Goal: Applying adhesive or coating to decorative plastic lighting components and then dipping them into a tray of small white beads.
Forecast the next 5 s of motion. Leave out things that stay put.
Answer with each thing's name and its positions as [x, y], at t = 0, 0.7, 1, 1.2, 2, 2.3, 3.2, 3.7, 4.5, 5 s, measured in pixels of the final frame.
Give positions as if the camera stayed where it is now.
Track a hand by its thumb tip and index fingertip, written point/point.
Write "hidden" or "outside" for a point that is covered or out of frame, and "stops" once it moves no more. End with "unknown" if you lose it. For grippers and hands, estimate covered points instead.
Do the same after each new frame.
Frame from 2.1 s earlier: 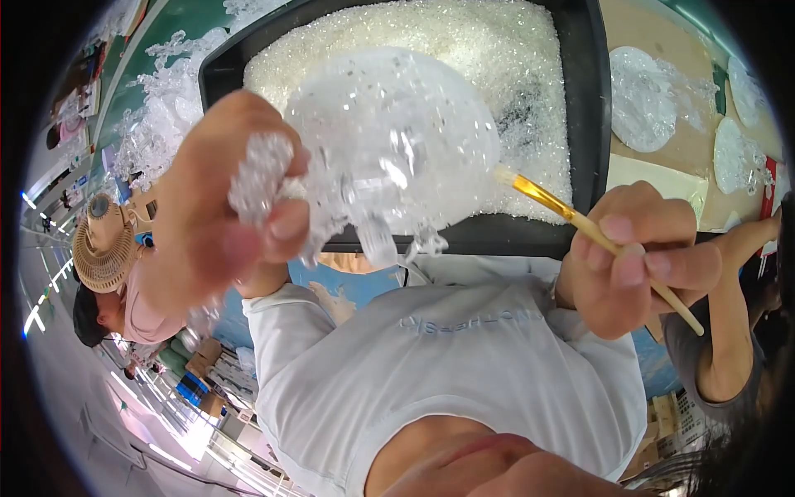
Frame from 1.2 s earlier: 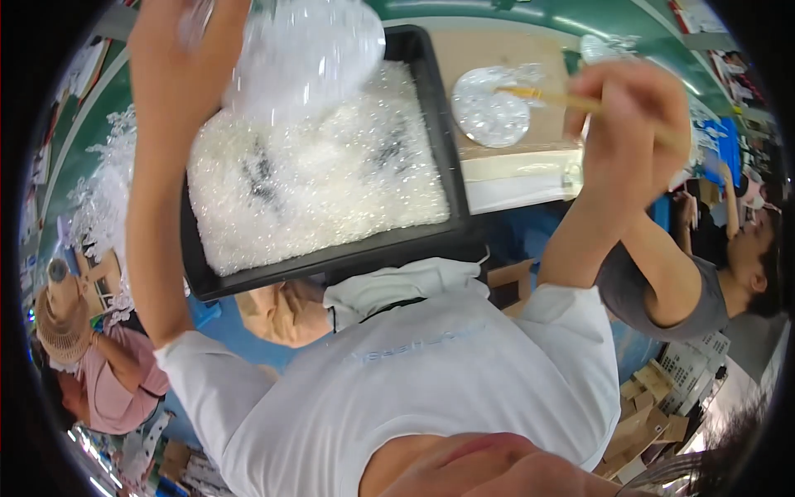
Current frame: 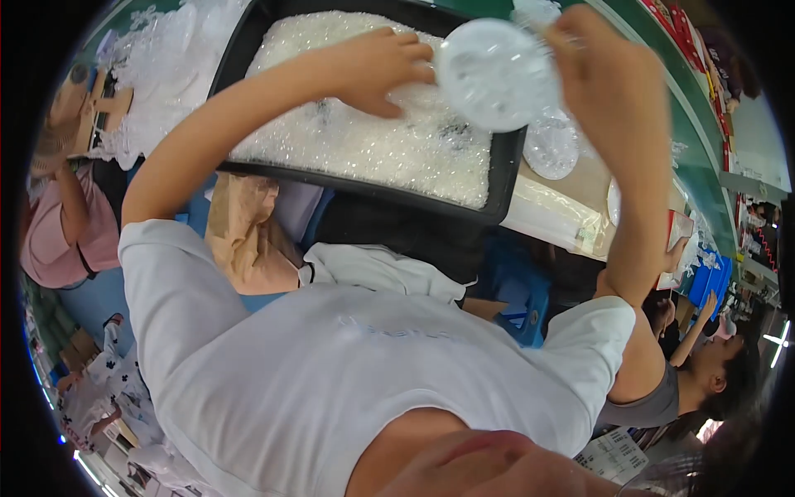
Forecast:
small wooden paintbrush with gold ferrule: hidden hidden [494, 101] [479, 97] [517, 111] [471, 148] [442, 170] [470, 162] [491, 119] [542, 153]
clear plastic ornament with round white base: [499, 75] [448, 122] [419, 113] [423, 120] [419, 80] [404, 75] [382, 64] [417, 64] [421, 90] [388, 80]
left hand: [393, 106]/[432, 77] [351, 126]/[385, 70] [391, 146]/[397, 92] [362, 136]/[364, 87] [363, 47]/[358, 6] [364, 16]/[388, 7] [339, 22]/outside outside [434, 89]/[467, 34] [401, 6]/[388, 4]
right hand: [551, 41]/[558, 34] [483, 114]/[474, 79] [473, 124]/[467, 96] [450, 113]/[447, 78] [472, 82]/[477, 50] [456, 102]/[458, 79] [437, 114]/[450, 120] [455, 112]/[475, 134] [470, 49]/outside [629, 154]/[602, 110]

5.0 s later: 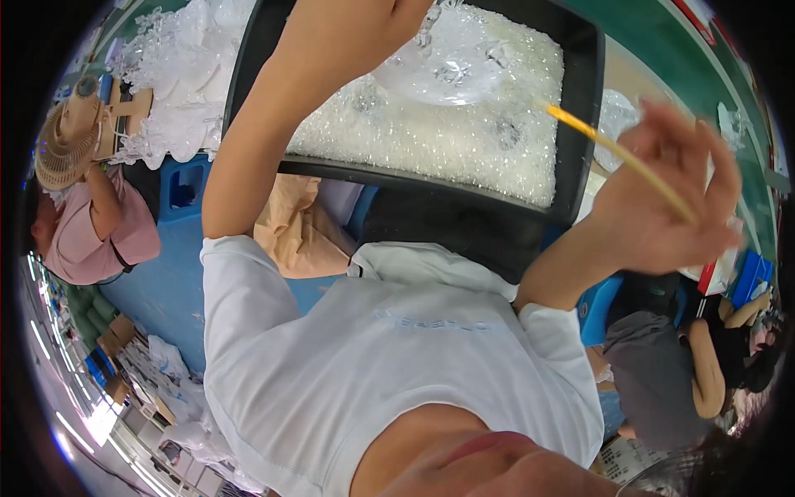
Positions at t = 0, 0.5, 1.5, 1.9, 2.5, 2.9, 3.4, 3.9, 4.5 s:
small wooden paintbrush with gold ferrule: [624, 154] [550, 160] [544, 166] [565, 122] [547, 95] [548, 119] [512, 134] [506, 132] [518, 122]
clear plastic ornament with round white base: [437, 60] [438, 45] [437, 32] [431, 53] [436, 64] [453, 33] [461, 28] [468, 12] [459, 32]
left hand: outside outside outside outside outside outside [348, 18]/outside [388, 28]/outside [385, 10]/outside
right hand: [716, 169]/[689, 111] [527, 175]/[561, 162] [509, 182]/[554, 166] [550, 132]/[580, 93] [497, 91]/[511, 76] [510, 110]/[523, 80] [454, 126]/[505, 94] [452, 118]/[504, 97] [462, 80]/[497, 74]

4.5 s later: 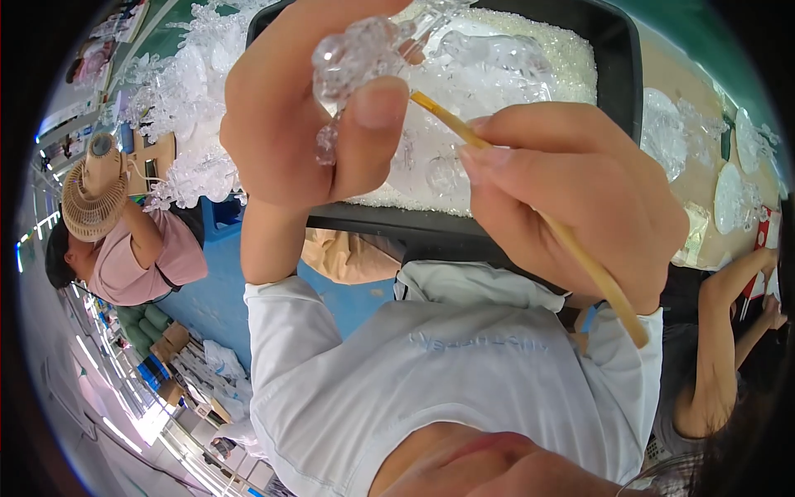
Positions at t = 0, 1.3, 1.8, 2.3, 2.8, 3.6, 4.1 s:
small wooden paintbrush with gold ferrule: [540, 205] [564, 173] [606, 175] [615, 184] [596, 180] [643, 181] [637, 174]
clear plastic ornament with round white base: [457, 99] [425, 117] [433, 116] [437, 117] [439, 120] [447, 116] [435, 124]
left hand: [354, 94]/outside [410, 45]/outside [410, 76]/outside [349, 50]/outside [390, 62]/outside [352, 77]/outside [383, 76]/outside
right hand: [476, 142]/[512, 153] [523, 134]/[543, 130] [560, 142]/[599, 146] [573, 156]/[606, 152] [540, 137]/[564, 135] [568, 132]/[590, 134] [594, 138]/[636, 136]

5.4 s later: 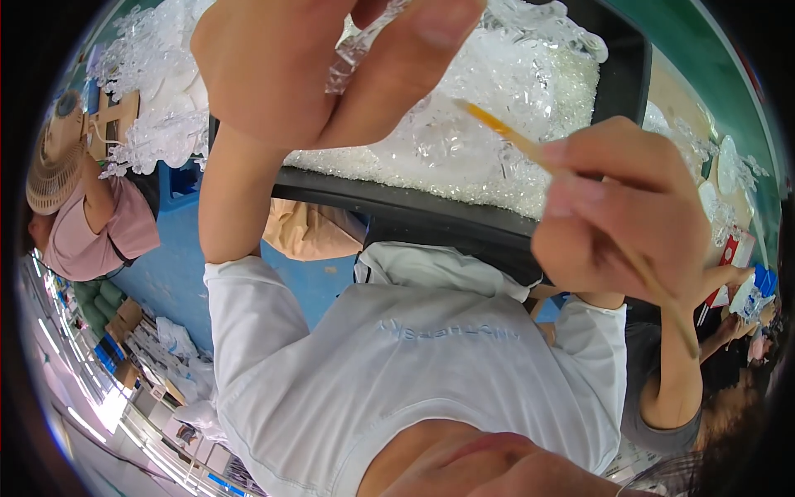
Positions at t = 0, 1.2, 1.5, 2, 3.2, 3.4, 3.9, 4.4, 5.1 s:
small wooden paintbrush with gold ferrule: [596, 209] [684, 196] [546, 184] [490, 169] [547, 115] [531, 137] [560, 48] [527, 46] [501, 34]
clear plastic ornament with round white base: [470, 87] [429, 97] [433, 59] [421, 45] [440, 31] [427, 33] [440, 63] [460, 52] [393, 54]
right hand: [571, 194]/[620, 188] [711, 202]/[715, 201] [543, 178]/[536, 137] [508, 172]/[472, 142] [537, 145]/[531, 89] [524, 151]/[516, 119] [523, 70]/[504, 2] [530, 71]/[524, 38] [494, 75]/[490, 33]

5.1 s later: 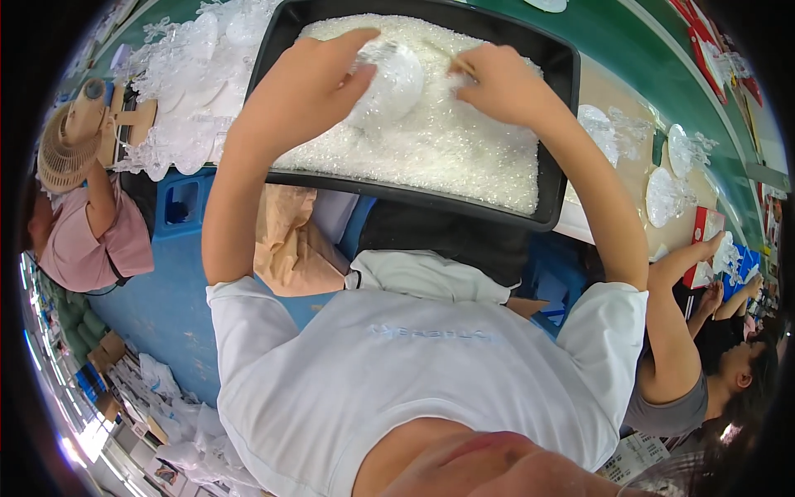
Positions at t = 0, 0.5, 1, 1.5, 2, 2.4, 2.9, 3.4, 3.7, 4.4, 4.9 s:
small wooden paintbrush with gold ferrule: [466, 67] [521, 59] [557, 84] [629, 108] [688, 139] [666, 32] [709, 36] [489, 99] [480, 96] [470, 63] [513, 78]
clear plastic ornament with round white base: [388, 80] [421, 64] [431, 52] [436, 46] [478, 13] [575, 70] [588, 57] stops
clear plastic ornament with round white base: [547, 4] [547, 4] [547, 4] [547, 4] [611, 32] [627, 42] [659, 16] [465, 137] [454, 125] [479, 116] [457, 93]
left hand: [370, 68]/[378, 43] [374, 80]/[366, 57] [390, 89]/[389, 70] [397, 85]/[388, 68] [412, 43]/[424, 12] [585, 55]/[578, 52] [463, 31]/[475, 11] [387, 71]/[420, 33] [383, 88]/[413, 43] [409, 112]/[402, 88] [395, 101]/[395, 88]
right hand: [461, 101]/[458, 67] [487, 79]/[445, 34] [530, 86]/[543, 6] [506, 94]/[475, 20] [685, 88]/[668, 52] [653, 32]/[662, 39] [689, 17]/[684, 14] [480, 122]/[481, 111] [467, 109]/[467, 97] [463, 92]/[466, 63] [493, 79]/[508, 70]

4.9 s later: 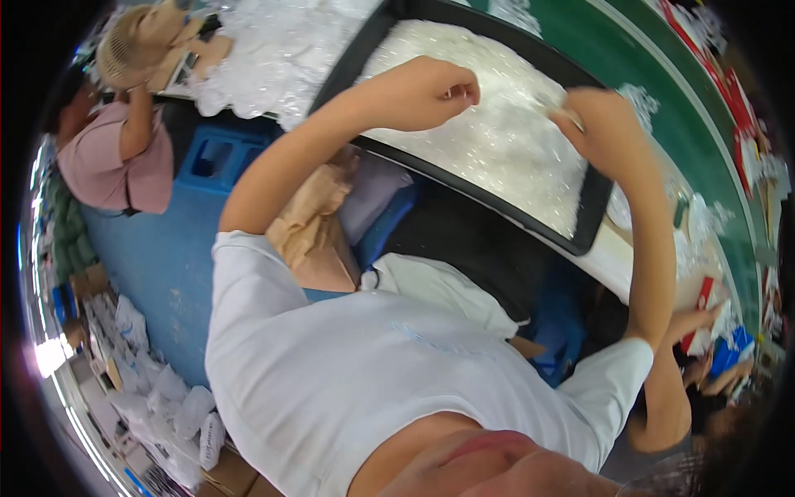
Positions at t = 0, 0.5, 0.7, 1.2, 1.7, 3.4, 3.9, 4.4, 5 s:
small wooden paintbrush with gold ferrule: [569, 117] [563, 167] [557, 160] [555, 139] [551, 126] [607, 195] [551, 171] [550, 172] [529, 173]
clear plastic ornament with round white base: [522, 118] [538, 125] [531, 91] [511, 70] [492, 60] [522, 98] [527, 102] [529, 105] [527, 109]
left hand: [467, 110]/[466, 101] [532, 88]/[524, 86] [506, 15]/[531, 17] outside outside [516, 17]/[517, 10] [520, 33]/[519, 25] [525, 34]/[524, 24] [536, 43]/[534, 31]
right hand: [552, 113]/[565, 109] [570, 166]/[570, 147] [569, 142]/[572, 113] [559, 123]/[563, 101] [544, 112]/[552, 101] [646, 217]/[601, 176] [530, 164]/[546, 154] [521, 155]/[540, 149] [504, 142]/[521, 132]

